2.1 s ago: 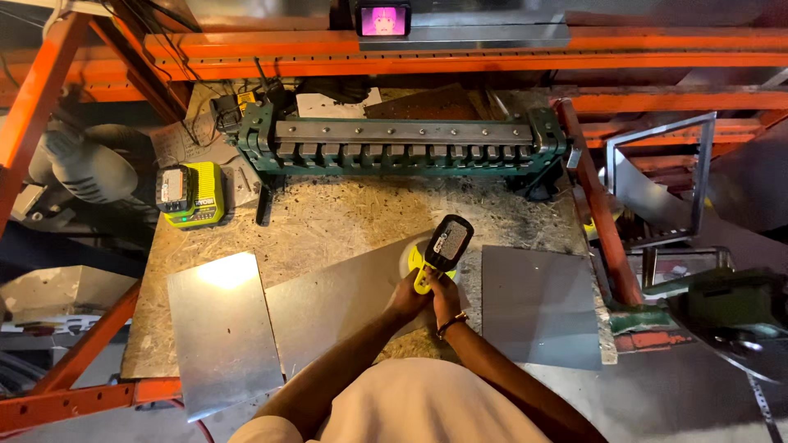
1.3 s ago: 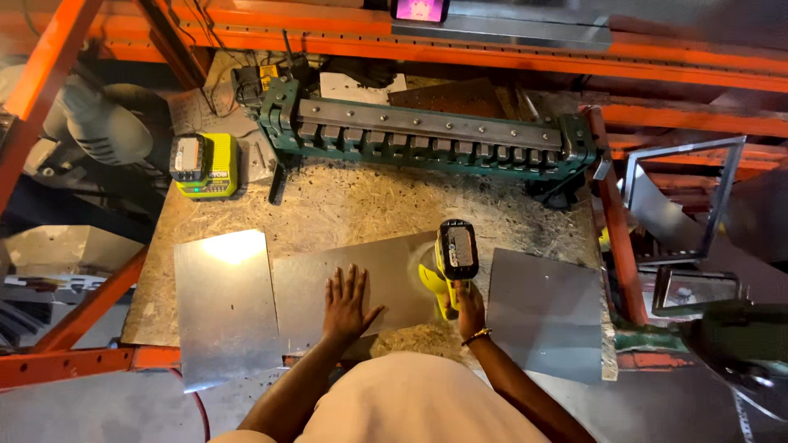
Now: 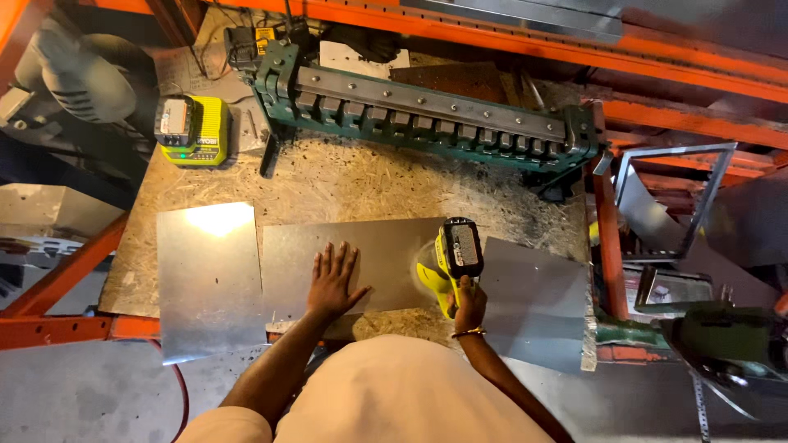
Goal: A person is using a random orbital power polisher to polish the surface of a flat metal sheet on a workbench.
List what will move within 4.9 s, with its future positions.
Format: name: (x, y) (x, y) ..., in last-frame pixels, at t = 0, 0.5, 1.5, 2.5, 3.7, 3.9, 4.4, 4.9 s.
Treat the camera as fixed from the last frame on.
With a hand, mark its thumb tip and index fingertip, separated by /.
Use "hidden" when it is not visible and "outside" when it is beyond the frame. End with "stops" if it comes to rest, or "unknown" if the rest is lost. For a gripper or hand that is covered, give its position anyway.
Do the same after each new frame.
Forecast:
yellow-green cordless orbital polisher: (452, 268) (447, 286) (464, 294) (450, 266) (448, 245) (451, 246) (446, 250) (445, 266)
left hand: (370, 289)/(356, 249) (370, 287)/(357, 248) (375, 304)/(364, 254) (357, 275)/(324, 240) (358, 283)/(327, 240) stops
right hand: (464, 275)/(453, 294) (458, 293)/(451, 314) (479, 306)/(465, 325) (464, 269)/(453, 292) (458, 247)/(450, 269) (464, 248)/(453, 270) (456, 251)/(448, 273) (457, 270)/(448, 291)

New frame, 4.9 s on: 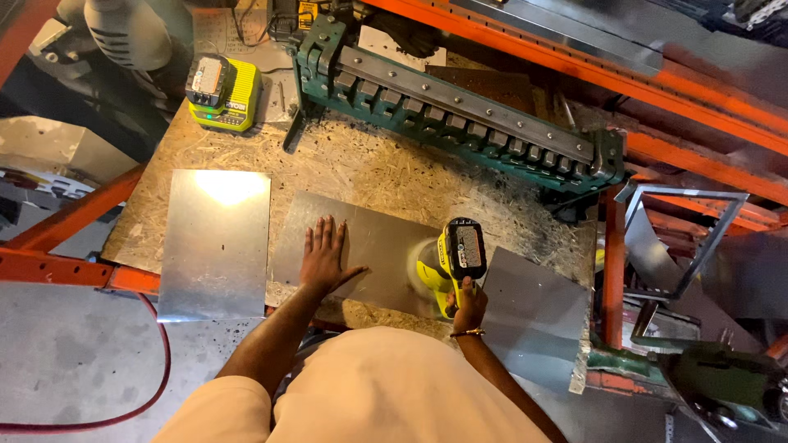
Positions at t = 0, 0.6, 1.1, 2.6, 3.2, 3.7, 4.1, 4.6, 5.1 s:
yellow-green cordless orbital polisher: (454, 267) (434, 283) (447, 286) (467, 290) (461, 268) (453, 255) (438, 250) (421, 253) (404, 246)
long dull gray metal sheet: (369, 255) (373, 257) (372, 255) (370, 258) (369, 261) (377, 263) (386, 264) (391, 260) (394, 258)
left hand: (368, 269)/(343, 222) (364, 261)/(342, 222) (364, 259)/(342, 223) (365, 266)/(341, 225) (368, 270)/(345, 228) (320, 283)/(336, 230) (306, 284)/(340, 232) (316, 286)/(328, 220) (321, 288)/(330, 220)
right hand: (466, 273)/(453, 293) (448, 297)/(441, 315) (466, 299)/(449, 320) (481, 302)/(459, 324) (477, 276)/(458, 294) (471, 261)/(452, 283) (453, 254)/(439, 277) (437, 257)/(425, 282) (417, 251)/(409, 269)

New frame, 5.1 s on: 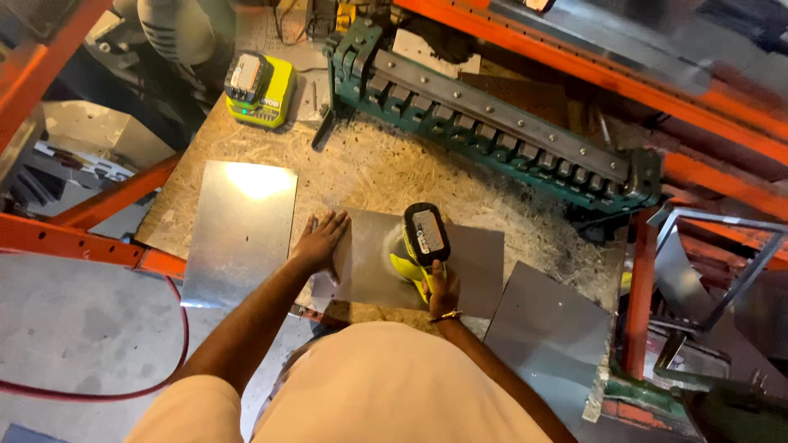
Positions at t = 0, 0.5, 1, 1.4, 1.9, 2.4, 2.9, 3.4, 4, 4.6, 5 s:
yellow-green cordless orbital polisher: (420, 251) (420, 246) (397, 246) (407, 258) (422, 280) (452, 276) (492, 270) (513, 261) (496, 255) (470, 265) (452, 271)
long dull gray metal sheet: (409, 262) (410, 261) (411, 261) (412, 257) (414, 258) (416, 257) (417, 255) (419, 253) (418, 251) (421, 249) (424, 247)
left hand: (335, 286)/(349, 219) (339, 288)/(350, 220) (341, 286)/(351, 221) (343, 287)/(351, 220) (344, 286)/(351, 220) (346, 287)/(353, 219) (347, 283)/(354, 219) (351, 286)/(355, 219) (355, 285)/(354, 220) stops
right hand: (433, 257)/(423, 275) (439, 253)/(427, 266) (410, 252)/(406, 280) (426, 263)/(414, 283) (437, 291)/(428, 306) (471, 285)/(456, 310) (511, 279)/(486, 300) (532, 270)/(508, 286) (511, 260)/(488, 279) (486, 275)/(462, 294) (472, 281)/(449, 303)

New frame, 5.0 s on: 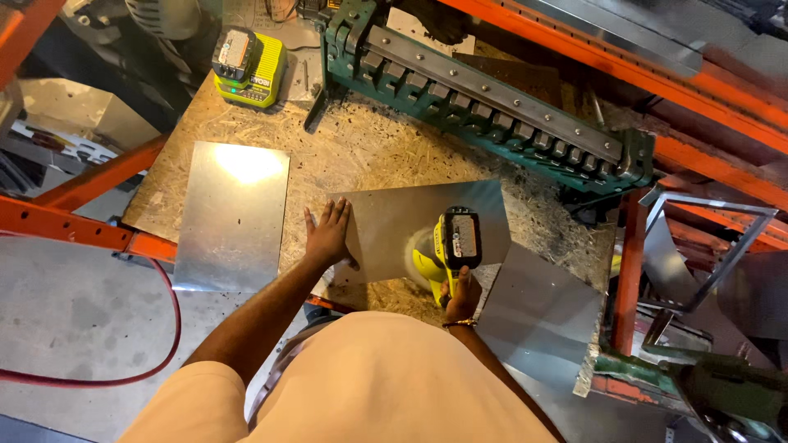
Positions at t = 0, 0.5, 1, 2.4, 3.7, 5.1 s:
yellow-green cordless orbital polisher: (449, 255) (435, 247) (444, 245) (408, 265) (434, 252) (457, 245)
long dull gray metal sheet: (421, 231) (423, 233) (423, 235) (433, 227) (435, 220) (423, 238)
left hand: (356, 269)/(349, 204) (370, 286)/(349, 223) (350, 276)/(352, 227) (352, 241)/(360, 220) (345, 252)/(359, 228) (383, 277)/(373, 231)
right hand: (469, 265)/(446, 286) (449, 255)/(436, 277) (459, 252)/(442, 277) (439, 274)/(435, 289) (433, 278)/(436, 262) (474, 252)/(457, 272)

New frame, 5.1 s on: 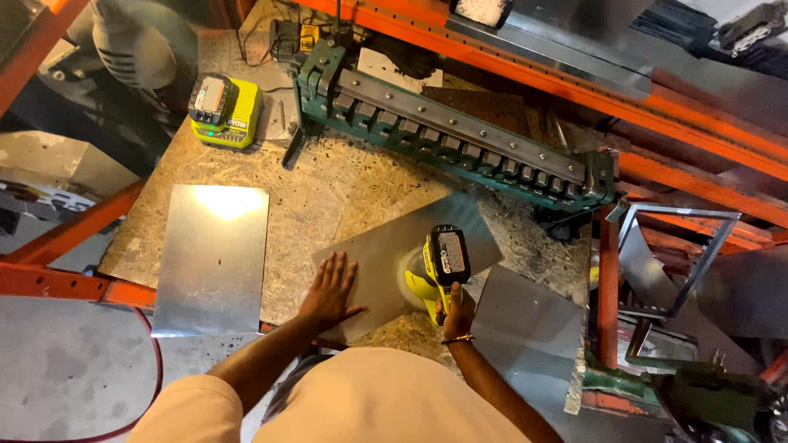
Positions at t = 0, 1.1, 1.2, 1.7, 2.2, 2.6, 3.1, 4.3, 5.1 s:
yellow-green cordless orbital polisher: (438, 272) (445, 279) (445, 280) (459, 291) (466, 282) (455, 270) (433, 274) (391, 265) (369, 267)
long dull gray metal sheet: (405, 267) (392, 269) (387, 277) (377, 285) (374, 288) (370, 288) stops
left hand: (368, 309)/(355, 263) (386, 292)/(352, 251) (380, 295)/(348, 253) (363, 305)/(339, 258) (360, 305)/(337, 257) (358, 308)/(335, 257) (346, 295)/(314, 249) (340, 306)/(299, 259) (340, 308)/(299, 260)
right hand: (455, 278)/(440, 299) (465, 289)/(450, 312) (465, 290)/(450, 312) (478, 304)/(460, 321) (481, 290)/(459, 307) (469, 277)/(450, 296) (450, 283)/(433, 304) (410, 275)/(398, 293) (388, 274)/(379, 304)

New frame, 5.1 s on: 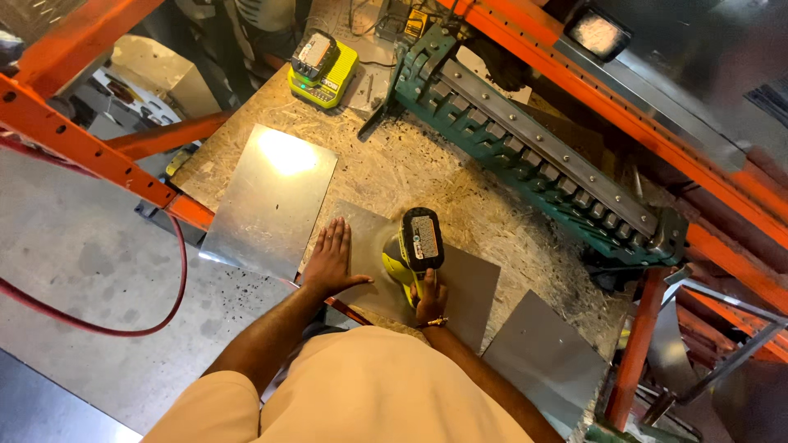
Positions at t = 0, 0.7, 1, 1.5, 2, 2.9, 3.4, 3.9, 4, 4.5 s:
yellow-green cordless orbital polisher: (414, 253) (398, 251) (395, 249) (381, 245) (387, 241) (389, 235) (376, 243) (362, 237) (361, 236) (360, 220)
left hand: (374, 284)/(349, 227) (373, 285)/(349, 227) (374, 287)/(351, 226) (374, 286)/(353, 228) (374, 286)/(353, 229) (366, 317)/(377, 291) (371, 310)/(369, 298) (359, 307)/(363, 296) (357, 308)/(363, 296) (359, 308)/(375, 284)
right hand: (430, 266)/(412, 291) (415, 264)/(406, 277) (411, 263)/(407, 269) (400, 262)/(404, 261) (409, 253)/(407, 264) (404, 246)/(407, 262) (394, 253)/(388, 259) (379, 248)/(371, 253) (380, 248)/(372, 252) (376, 232)/(368, 241)

